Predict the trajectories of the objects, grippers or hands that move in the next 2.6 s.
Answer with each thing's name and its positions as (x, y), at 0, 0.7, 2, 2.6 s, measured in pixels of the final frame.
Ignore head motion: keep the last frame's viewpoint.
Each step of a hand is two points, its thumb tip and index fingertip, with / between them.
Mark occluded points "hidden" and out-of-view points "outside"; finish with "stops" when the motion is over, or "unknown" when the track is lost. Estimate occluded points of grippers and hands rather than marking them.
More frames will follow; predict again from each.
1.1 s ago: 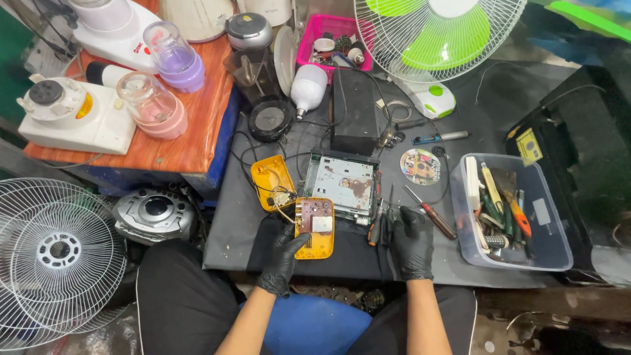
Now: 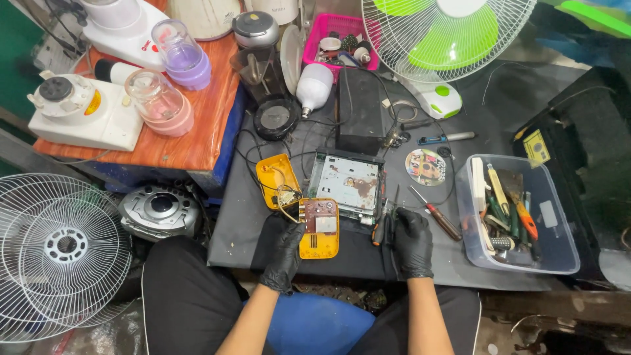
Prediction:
left hand: (306, 221)/(309, 215) (312, 223)/(311, 210) (320, 235)/(321, 224) (313, 234)/(315, 219)
right hand: (398, 221)/(399, 212) (401, 218)/(400, 212) (298, 207)/(301, 204) (296, 191)/(293, 193)

